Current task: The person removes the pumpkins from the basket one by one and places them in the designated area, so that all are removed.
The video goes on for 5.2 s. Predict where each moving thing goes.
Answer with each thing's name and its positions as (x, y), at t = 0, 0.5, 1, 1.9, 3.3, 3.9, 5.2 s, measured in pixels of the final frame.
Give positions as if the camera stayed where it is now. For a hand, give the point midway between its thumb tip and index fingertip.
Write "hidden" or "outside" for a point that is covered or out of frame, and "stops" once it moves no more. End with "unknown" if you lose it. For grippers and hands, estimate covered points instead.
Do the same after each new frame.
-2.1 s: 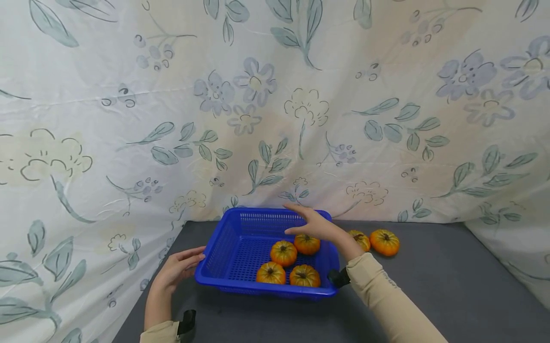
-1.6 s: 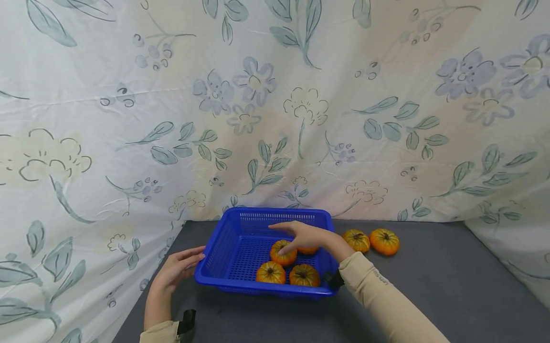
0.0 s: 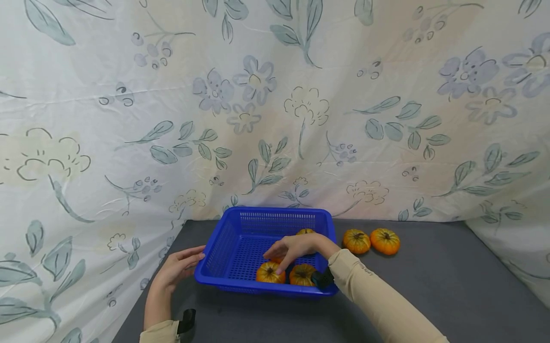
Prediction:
small orange pumpkin: (271, 273) (271, 273) (271, 274) (270, 273) (265, 271) (267, 271) (263, 260)
right hand: (271, 265) (271, 267) (270, 268) (270, 269) (266, 267) (266, 266) (263, 252)

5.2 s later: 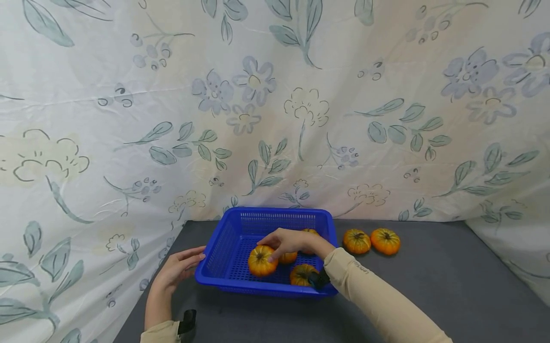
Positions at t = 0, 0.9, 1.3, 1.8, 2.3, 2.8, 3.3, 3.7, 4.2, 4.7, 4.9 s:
small orange pumpkin: (263, 261) (273, 247) (283, 239) (307, 230) (333, 223) (352, 223) (366, 224) (381, 226) (399, 229) (411, 237) (415, 242)
right hand: (263, 254) (277, 240) (289, 232) (315, 224) (343, 217) (363, 218) (378, 219) (393, 221) (411, 225) (425, 234) (429, 239)

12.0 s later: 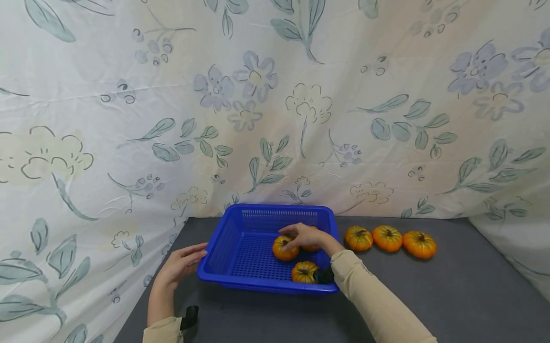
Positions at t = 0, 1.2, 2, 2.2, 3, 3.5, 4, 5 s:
small orange pumpkin: (285, 249) (284, 250) (283, 250) (282, 250) (277, 240) (277, 230) (286, 224) (321, 220)
right hand: (282, 241) (284, 245) (285, 246) (285, 246) (280, 236) (282, 226) (292, 221) (328, 216)

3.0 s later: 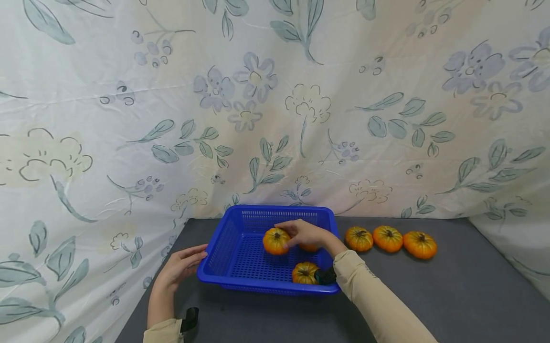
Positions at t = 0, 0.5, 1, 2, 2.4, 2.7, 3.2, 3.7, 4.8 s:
small orange pumpkin: (277, 241) (277, 230) (286, 224) (321, 220) (338, 222) (347, 227) (356, 244) (360, 252) (363, 253)
right hand: (280, 237) (282, 227) (292, 221) (328, 216) (345, 219) (355, 224) (364, 241) (369, 248) (371, 249)

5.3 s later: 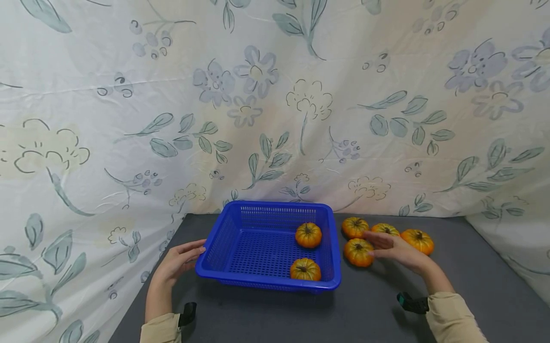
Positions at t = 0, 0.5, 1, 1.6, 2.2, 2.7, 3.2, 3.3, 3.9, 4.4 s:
right hand: (370, 243) (363, 229) (346, 216) (320, 209) (300, 217) (290, 227) (293, 249) (294, 252) (299, 262) (300, 267)

